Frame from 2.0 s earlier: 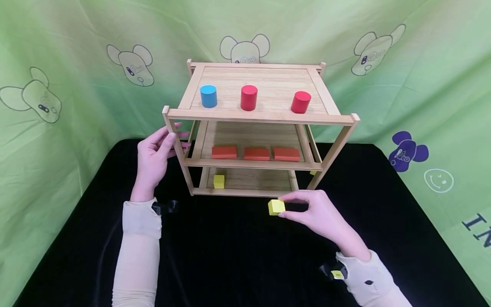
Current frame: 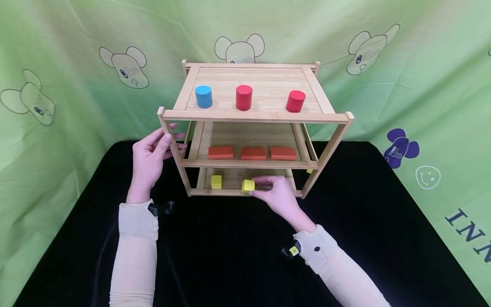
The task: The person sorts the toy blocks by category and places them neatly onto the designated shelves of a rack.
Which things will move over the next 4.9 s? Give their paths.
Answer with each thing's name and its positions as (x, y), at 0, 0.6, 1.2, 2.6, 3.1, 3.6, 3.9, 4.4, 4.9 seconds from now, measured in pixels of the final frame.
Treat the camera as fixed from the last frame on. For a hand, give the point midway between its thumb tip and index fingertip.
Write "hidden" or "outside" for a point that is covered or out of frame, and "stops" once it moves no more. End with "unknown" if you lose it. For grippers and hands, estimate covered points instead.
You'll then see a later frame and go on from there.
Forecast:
right hand: (263, 187) (260, 182) (260, 181) (264, 184) (271, 188) (278, 185) (282, 183) (292, 179) (309, 172)

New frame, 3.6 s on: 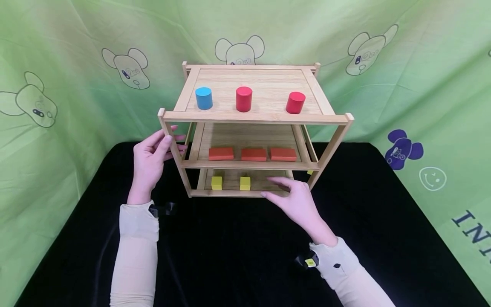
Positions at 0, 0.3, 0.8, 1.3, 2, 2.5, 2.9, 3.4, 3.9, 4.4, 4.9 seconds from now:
right hand: (278, 186) (282, 184) (292, 180) (310, 173) (350, 162) (368, 152) (367, 148) (356, 147) (345, 152) (337, 160) (332, 166)

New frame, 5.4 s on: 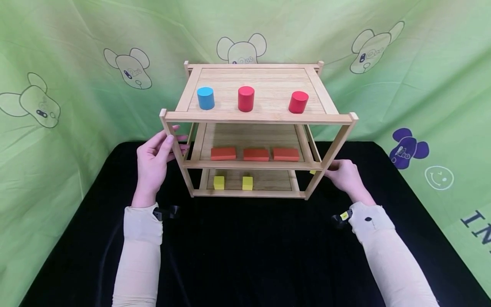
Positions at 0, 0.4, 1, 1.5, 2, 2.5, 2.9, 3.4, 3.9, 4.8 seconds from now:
yellow cube: (313, 171) (313, 171) (318, 165) (323, 159) (332, 160) (336, 159) (342, 154) (348, 152) (355, 152) (365, 153)
right hand: (335, 167) (334, 166) (338, 164) (341, 161) (344, 159) (352, 158) (360, 156) (367, 154) (375, 154) (387, 157)

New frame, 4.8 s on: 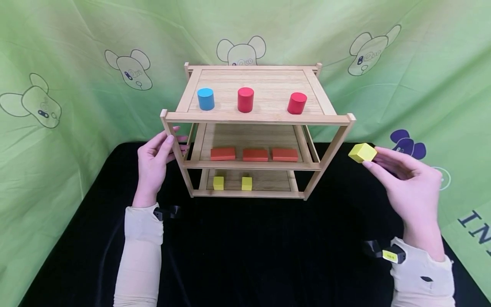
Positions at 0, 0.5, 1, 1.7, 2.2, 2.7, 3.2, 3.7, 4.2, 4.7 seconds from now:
yellow cube: (362, 153) (367, 151) (368, 152) (350, 160) (338, 163) (327, 165) (315, 169) (304, 175) (295, 179) (288, 182)
right hand: (384, 157) (391, 158) (393, 160) (375, 166) (362, 167) (350, 170) (338, 173) (324, 178) (315, 181) (307, 183)

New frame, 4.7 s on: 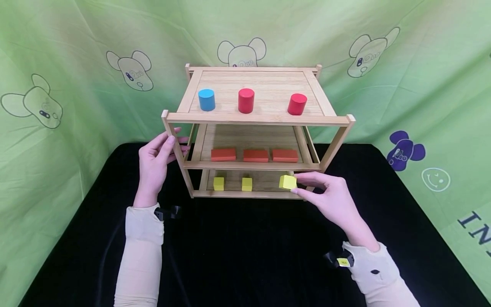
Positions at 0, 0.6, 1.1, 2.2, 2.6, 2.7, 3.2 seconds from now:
yellow cube: (288, 182) (282, 185) (278, 186) (275, 183) stops
right hand: (307, 183) (300, 187) (295, 188) stops

